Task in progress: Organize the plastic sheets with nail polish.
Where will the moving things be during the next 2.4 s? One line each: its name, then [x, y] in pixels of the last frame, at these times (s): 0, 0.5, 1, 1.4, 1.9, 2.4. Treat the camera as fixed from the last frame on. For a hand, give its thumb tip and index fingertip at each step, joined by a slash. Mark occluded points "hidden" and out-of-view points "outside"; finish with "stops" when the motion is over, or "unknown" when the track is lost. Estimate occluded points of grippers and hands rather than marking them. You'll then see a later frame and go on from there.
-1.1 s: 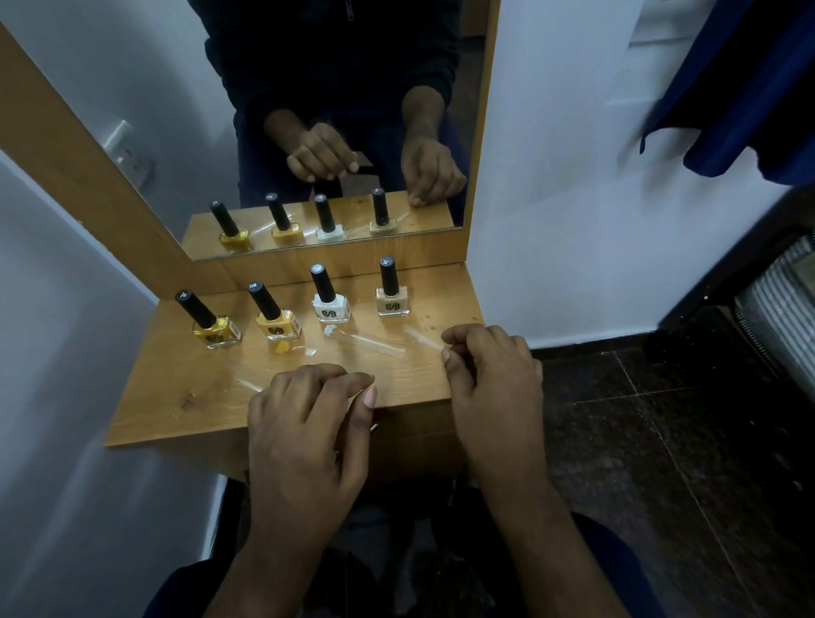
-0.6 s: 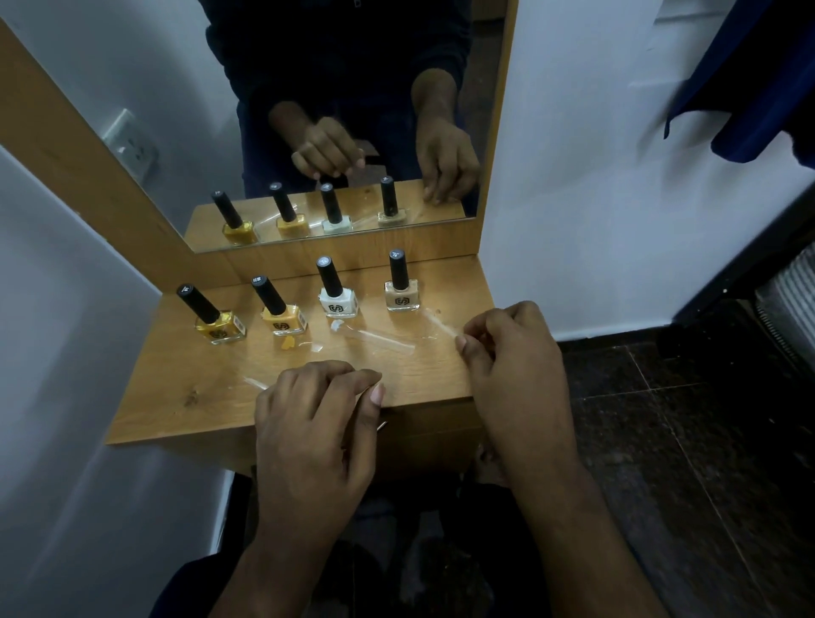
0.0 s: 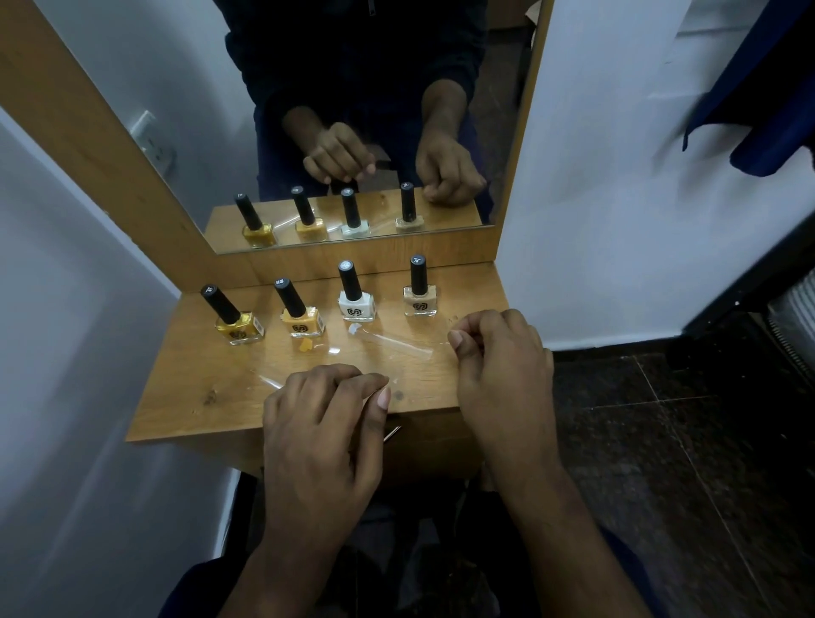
clear plastic swatch stick with beige polish: [450, 326] [436, 317] [436, 316] [437, 319] [433, 332] [427, 349]
left hand: [375, 395]/[375, 384] [371, 396]/[371, 386] [367, 397]/[367, 386] [363, 397]/[363, 386] [351, 393]/[341, 365] [308, 536]/[268, 424]
right hand: [457, 326]/[458, 327] [445, 311]/[449, 312] [444, 308]/[447, 305] [450, 305]/[451, 301] [421, 345]/[432, 324] [368, 471]/[385, 414]

